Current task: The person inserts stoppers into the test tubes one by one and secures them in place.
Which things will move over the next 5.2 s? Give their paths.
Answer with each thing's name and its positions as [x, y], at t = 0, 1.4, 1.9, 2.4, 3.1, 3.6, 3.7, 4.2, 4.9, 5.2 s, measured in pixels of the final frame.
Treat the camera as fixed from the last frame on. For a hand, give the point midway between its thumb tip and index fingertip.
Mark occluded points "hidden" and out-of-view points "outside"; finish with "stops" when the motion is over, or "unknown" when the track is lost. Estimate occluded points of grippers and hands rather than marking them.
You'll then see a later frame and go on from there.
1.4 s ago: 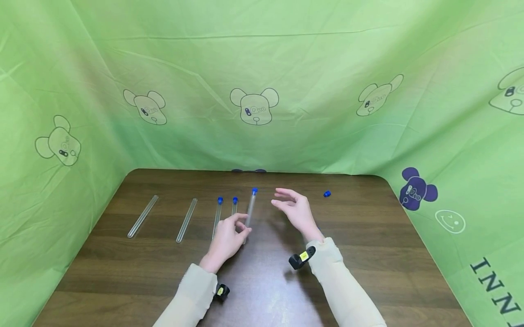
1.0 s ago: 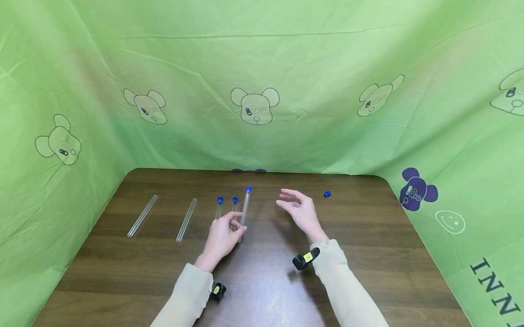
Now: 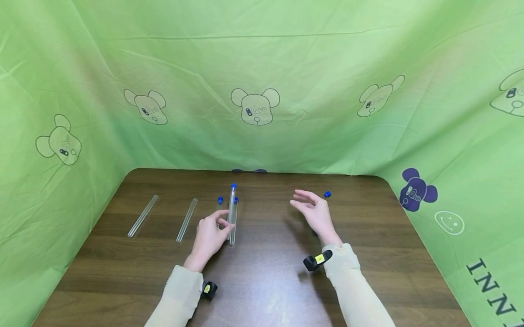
clear test tube with blue stopper: [231, 211] [212, 210] [207, 212] [206, 216] [204, 221] stops
left hand: [246, 218] [228, 215] [223, 218] [220, 222] [218, 225] stops
right hand: [307, 196] [321, 201] [326, 202] [329, 206] [330, 212] [328, 219] stops

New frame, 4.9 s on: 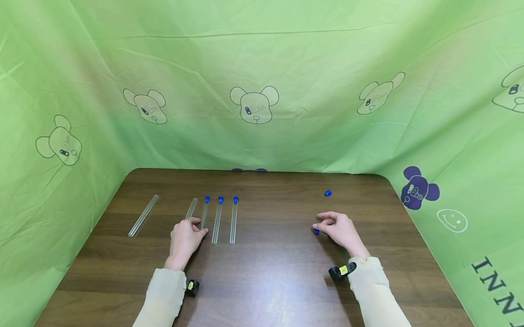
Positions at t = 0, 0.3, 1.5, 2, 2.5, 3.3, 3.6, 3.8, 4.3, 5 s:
clear test tube: [187, 219] [187, 219] [187, 219] [187, 220] [185, 220] [186, 214] [188, 213] [189, 212] [194, 211] [200, 209]
blue stopper: [316, 231] [316, 231] [316, 231] [316, 231] [314, 230] [313, 228] [313, 226] [314, 224] [315, 219] [313, 219]
left hand: [217, 225] [216, 225] [203, 218] [198, 222] [198, 222] [198, 217] [201, 215] [203, 214] [207, 213] [214, 211]

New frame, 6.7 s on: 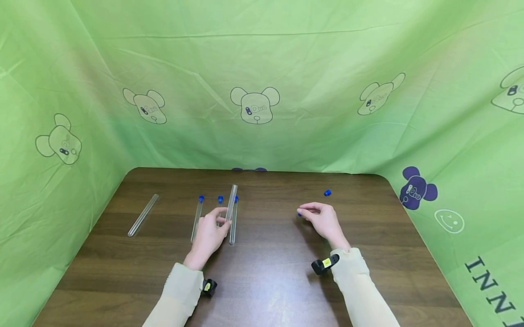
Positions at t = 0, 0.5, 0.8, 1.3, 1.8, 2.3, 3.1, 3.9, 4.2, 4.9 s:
clear test tube: [230, 212] [238, 215] [241, 216] [246, 216] [248, 215] [250, 216] [254, 217] [259, 218] stops
blue stopper: [300, 214] [295, 211] [293, 210] [287, 208] [283, 203] [281, 196] [276, 191] [271, 190] stops
left hand: [244, 215] [252, 219] [255, 219] [260, 220] [262, 219] [264, 220] [268, 221] [271, 224] stops
right hand: [313, 209] [308, 207] [306, 205] [302, 203] [297, 197] [296, 192] [291, 186] [285, 185] [284, 186] [283, 189]

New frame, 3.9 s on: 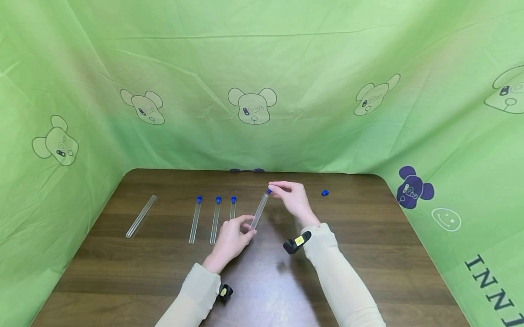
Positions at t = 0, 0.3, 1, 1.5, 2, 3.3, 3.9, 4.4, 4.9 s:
right hand: [283, 185] [282, 186] [281, 189] [280, 190] [275, 196] [275, 196] [275, 195] stops

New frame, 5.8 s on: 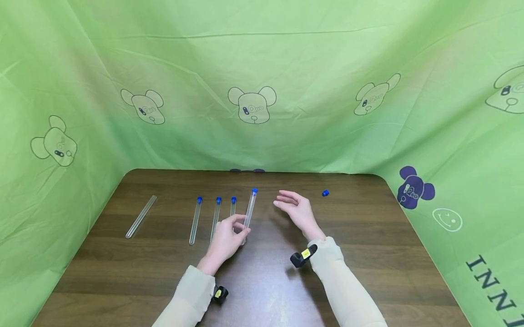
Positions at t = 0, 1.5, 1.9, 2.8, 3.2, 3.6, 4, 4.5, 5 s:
clear test tube: [249, 216] [220, 209] [210, 209] [191, 216] [185, 218] [180, 219] stops
blue stopper: [255, 191] [225, 183] [213, 182] [193, 190] [189, 193] stops
left hand: [263, 223] [235, 215] [225, 215] [207, 221] [200, 221] [194, 222] stops
right hand: [291, 197] [320, 190] [329, 191] [341, 191] [344, 191] [344, 191] [341, 190] [338, 189] [336, 189]

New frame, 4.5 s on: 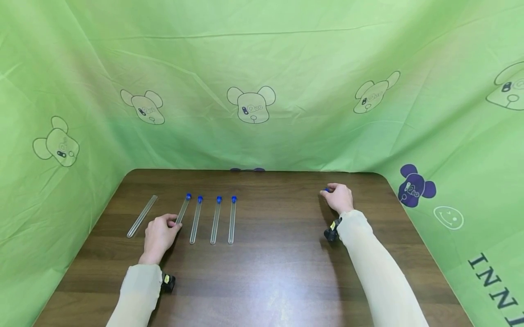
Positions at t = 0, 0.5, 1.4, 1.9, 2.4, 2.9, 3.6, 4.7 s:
left hand: [193, 220] [193, 221] [192, 219] [186, 216] [173, 212] [160, 214] [154, 218] [158, 213]

